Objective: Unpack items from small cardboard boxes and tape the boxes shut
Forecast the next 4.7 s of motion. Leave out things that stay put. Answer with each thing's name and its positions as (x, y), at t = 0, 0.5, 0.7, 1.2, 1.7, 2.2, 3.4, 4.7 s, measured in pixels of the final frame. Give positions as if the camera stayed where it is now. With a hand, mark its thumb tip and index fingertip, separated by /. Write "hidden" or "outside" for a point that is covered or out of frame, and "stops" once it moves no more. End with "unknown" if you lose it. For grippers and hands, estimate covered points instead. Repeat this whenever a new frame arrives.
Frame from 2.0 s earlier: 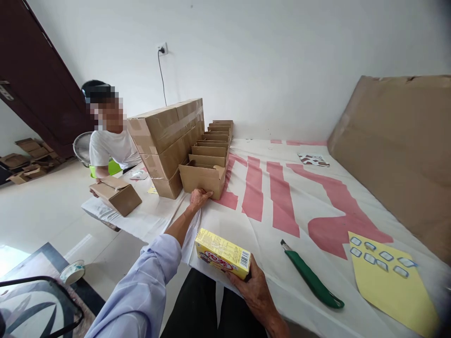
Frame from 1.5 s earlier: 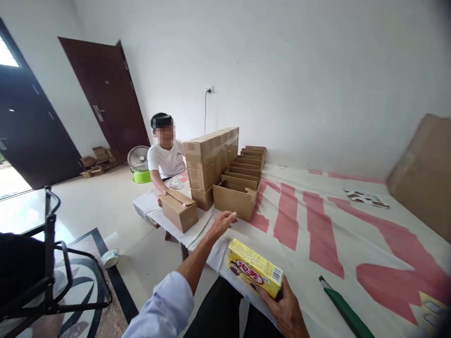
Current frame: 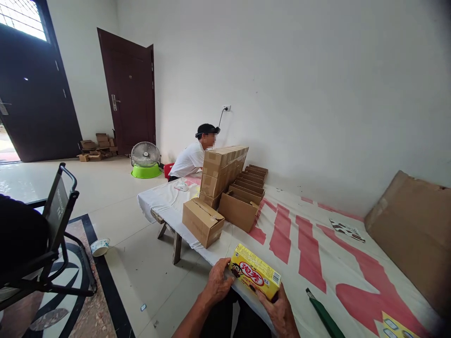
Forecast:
yellow snack box: (255, 271) (258, 253) (249, 234) (233, 219) stops
small brown cardboard box: (203, 222) (203, 222) (203, 222) (203, 222) (203, 222) (203, 222) (250, 260) (249, 260)
green utility knife: (324, 316) (324, 316) (324, 316) (324, 316) (324, 316) (320, 314) (290, 272) (319, 270)
left hand: (231, 281)/(234, 261) (228, 280)/(228, 261) (228, 280)/(230, 263) (234, 239)/(234, 233) unknown
right hand: (257, 286)/(264, 278) (258, 265)/(266, 265) (249, 243)/(257, 243) (237, 230)/(242, 226) (249, 253)/(247, 246) (318, 320)/(315, 313) (290, 276)/(283, 277) (314, 269)/(320, 277)

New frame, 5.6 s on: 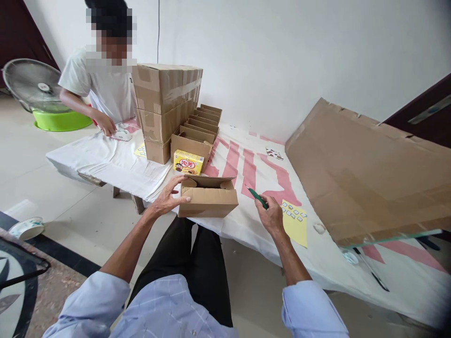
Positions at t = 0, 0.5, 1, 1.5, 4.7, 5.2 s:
green utility knife: (259, 198) (247, 199) (252, 209) (258, 218) stops
left hand: (190, 197)/(188, 178) (191, 206)/(192, 190) stops
right hand: (256, 201)/(256, 198) (244, 200)/(242, 197) (241, 201)/(233, 205) (231, 189)/(228, 187) (315, 231)/(316, 232) (313, 228)/(313, 228)

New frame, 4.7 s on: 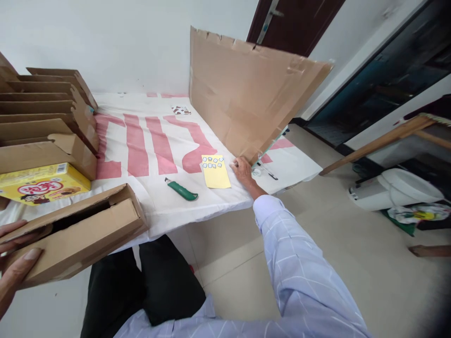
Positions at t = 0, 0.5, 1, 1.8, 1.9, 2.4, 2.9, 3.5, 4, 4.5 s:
small brown cardboard box: hidden hidden (78, 231) (87, 233) (90, 230) (75, 232) (76, 233) (77, 235) (71, 243) (76, 250)
right hand: (232, 163)/(233, 164) (230, 162)/(231, 161) (230, 158)/(230, 162) (233, 158)/(230, 156) (221, 158)/(219, 154) (113, 229)/(91, 216) (120, 256)/(95, 275) (127, 240)/(119, 235) (130, 252)/(118, 263) (109, 263)/(109, 247)

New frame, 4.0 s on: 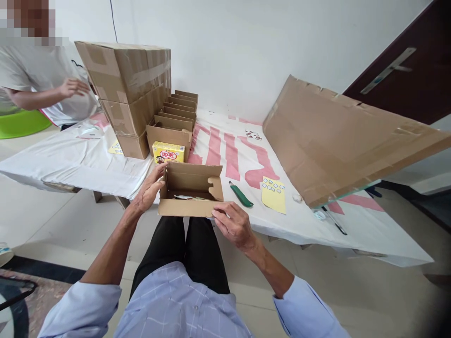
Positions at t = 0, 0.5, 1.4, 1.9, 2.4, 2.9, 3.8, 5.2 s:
small brown cardboard box: (191, 191) (189, 196) (197, 202) (200, 200) (202, 199) (210, 199) (206, 186) (202, 190)
white Super Meal pouch: (189, 197) (189, 197) (190, 207) (196, 199) (200, 192) (208, 178) (222, 155) (184, 257)
left hand: (163, 183)/(169, 163) (154, 196)/(157, 174) (174, 196)/(174, 178) (176, 195)/(178, 178) (178, 194)/(183, 177) (179, 222)/(182, 170) (184, 199)/(184, 161) (164, 247)/(174, 231)
right hand: (217, 213)/(209, 215) (201, 214)/(201, 205) (213, 206)/(209, 205) (213, 195)/(211, 198) (208, 186)/(207, 192) (217, 170)/(214, 177) (238, 140)/(230, 143) (211, 217)/(210, 203)

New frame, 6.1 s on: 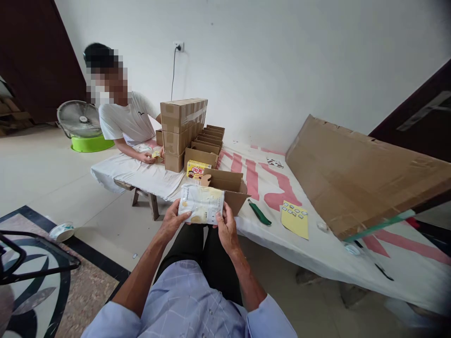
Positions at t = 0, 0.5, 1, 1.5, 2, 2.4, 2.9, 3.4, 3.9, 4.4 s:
white Super Meal pouch: (202, 204) (217, 213) (201, 203) (199, 211) (199, 206) (205, 208) (205, 218) (210, 225) (211, 226) (264, 223)
left hand: (192, 211)/(189, 201) (201, 224)/(195, 206) (186, 206)/(185, 205) (186, 215)/(187, 215) (186, 212)/(186, 209) (188, 216)/(189, 209) (187, 227)/(190, 217) (192, 229)/(193, 214) (195, 233)/(192, 211) (194, 206)/(185, 190)
right hand: (217, 211)/(221, 200) (225, 217)/(217, 208) (214, 212)/(213, 201) (208, 220)/(212, 210) (207, 214)/(212, 204) (211, 217)/(212, 209) unknown

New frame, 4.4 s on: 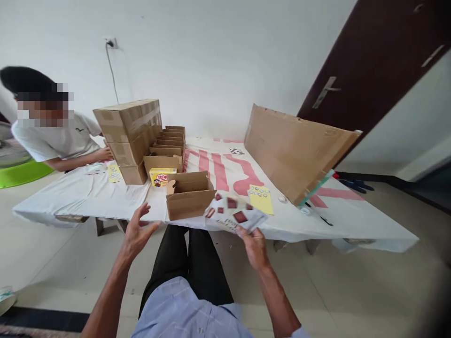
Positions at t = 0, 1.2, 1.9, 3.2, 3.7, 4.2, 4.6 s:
small brown cardboard box: (190, 195) (191, 192) (194, 197) (180, 180) (169, 176) stops
white Super Meal pouch: (234, 213) (144, 163) (136, 203) (187, 217) (181, 194) (183, 198) (198, 195)
left hand: (160, 219)/(148, 203) (144, 172)/(137, 170) (142, 209)/(134, 203) (179, 218)/(178, 215) (176, 199)/(173, 198) unknown
right hand: (237, 223)/(236, 217) (206, 182)/(205, 175) (212, 188)/(211, 176) (197, 171)/(201, 175) (181, 163)/(187, 167) (197, 200)/(194, 195) (202, 199)/(203, 201)

